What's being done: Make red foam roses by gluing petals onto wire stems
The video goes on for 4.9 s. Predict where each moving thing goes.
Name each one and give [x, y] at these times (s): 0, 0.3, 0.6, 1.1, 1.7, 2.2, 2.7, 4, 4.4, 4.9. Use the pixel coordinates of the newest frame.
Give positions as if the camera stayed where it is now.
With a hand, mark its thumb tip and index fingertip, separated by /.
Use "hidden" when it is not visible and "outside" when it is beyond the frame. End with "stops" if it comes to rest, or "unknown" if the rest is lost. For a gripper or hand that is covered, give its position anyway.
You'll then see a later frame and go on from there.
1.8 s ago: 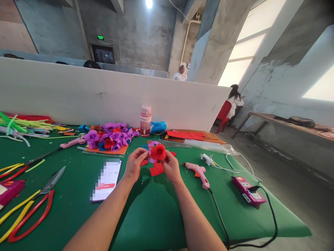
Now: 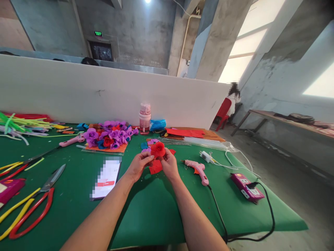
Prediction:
red foam rose on wire stem: [158, 150] [157, 150] [156, 151] [161, 149] [157, 151] [154, 152] [156, 159] stops
left hand: [155, 157]/[152, 160] [151, 152]/[149, 154] [153, 154]/[151, 155] [153, 155]/[152, 154] [156, 157]/[154, 157] [151, 157]/[153, 155] [153, 159]/[153, 161] [151, 158]/[155, 152] [151, 158]/[154, 154] [152, 158]/[153, 155]
right hand: [156, 155]/[157, 150] [157, 155]/[156, 150] [155, 157]/[155, 152] [158, 153]/[160, 147] [155, 155]/[156, 152] [155, 157]/[155, 154] [166, 151]/[163, 155] [159, 155]/[159, 158] [158, 156]/[159, 158] [161, 152]/[161, 156]

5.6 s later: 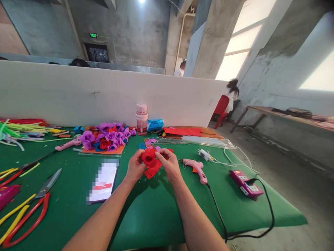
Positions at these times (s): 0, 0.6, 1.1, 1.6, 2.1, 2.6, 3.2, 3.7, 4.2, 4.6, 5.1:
right hand: [156, 152]/[157, 156] [151, 154]/[151, 158] [153, 154]/[155, 156] [154, 153]/[156, 156] [160, 149]/[158, 152] [156, 153]/[157, 157] [159, 149]/[157, 159] [167, 146]/[160, 155] [155, 155]/[156, 160] [155, 155]/[155, 158] [162, 148]/[159, 154]

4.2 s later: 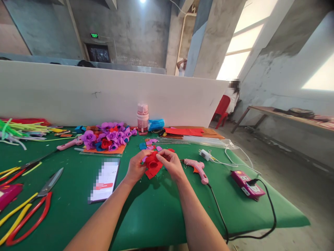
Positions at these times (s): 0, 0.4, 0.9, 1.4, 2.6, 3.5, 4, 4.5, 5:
red foam rose on wire stem: [152, 162] [152, 162] [152, 157] [150, 150] [154, 154] [154, 153] [149, 151] [151, 153] [149, 155]
left hand: [151, 161]/[153, 156] [150, 160]/[152, 155] [154, 160]/[153, 155] [151, 157]/[150, 157] [153, 161]/[154, 162] [152, 159]/[152, 163] [148, 158]/[151, 158] [150, 160]/[154, 159] [151, 159]/[152, 155]
right hand: [156, 155]/[157, 159] [156, 155]/[156, 158] [163, 148]/[160, 154] [161, 151]/[159, 152] [161, 158]/[158, 157] [161, 157]/[158, 158] [161, 154]/[159, 155] [159, 156]/[156, 156] [164, 149]/[157, 152]

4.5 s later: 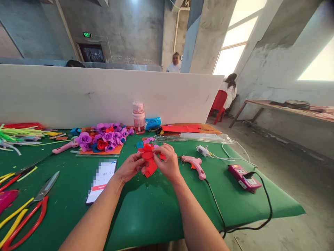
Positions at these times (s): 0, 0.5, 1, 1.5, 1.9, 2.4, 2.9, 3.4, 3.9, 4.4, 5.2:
red foam rose on wire stem: [147, 152] [144, 155] [146, 157] [147, 158] [147, 159] [143, 152] [142, 156] [145, 159] stops
left hand: [145, 159]/[150, 158] [146, 158]/[148, 154] [145, 157]/[148, 153] [146, 158]/[149, 156] [146, 158]/[149, 156] [143, 153]/[143, 151] [145, 154]/[143, 153] [149, 157]/[147, 156] [148, 158]/[150, 156] [150, 161]/[152, 156] [147, 157]/[148, 154]
right hand: [154, 154]/[151, 154] [158, 147]/[152, 151] [153, 152]/[154, 157] [153, 151]/[153, 158] [154, 150]/[154, 158] [158, 147]/[154, 151] [151, 151]/[149, 154] [151, 152]/[153, 155] [153, 151]/[155, 155] [151, 156]/[151, 160] [161, 145]/[155, 151]

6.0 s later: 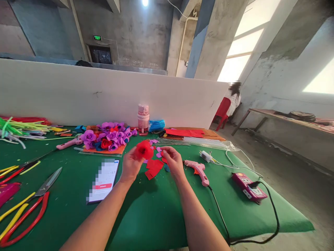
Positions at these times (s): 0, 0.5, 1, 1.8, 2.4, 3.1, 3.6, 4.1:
red foam rose on wire stem: [144, 151] [137, 135] [93, 115] outside outside outside outside outside
left hand: [149, 154]/[147, 151] [145, 150]/[144, 147] [116, 133]/[113, 133] outside outside outside outside/[156, 246] outside
right hand: [163, 150]/[160, 149] [148, 162]/[147, 164] [139, 180]/[140, 184] outside outside outside outside outside

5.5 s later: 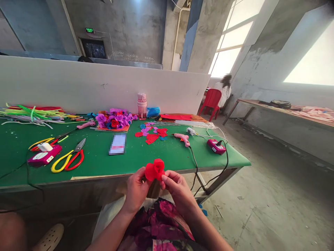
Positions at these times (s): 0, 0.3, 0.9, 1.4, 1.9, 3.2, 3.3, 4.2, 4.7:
right hand: [163, 175]/[164, 183] [159, 179]/[158, 184] [157, 181]/[157, 186] [159, 178]/[158, 183] [160, 178]/[159, 181] [163, 176]/[166, 184] [163, 177]/[166, 183] [164, 177]/[165, 184] [163, 181]/[160, 179]

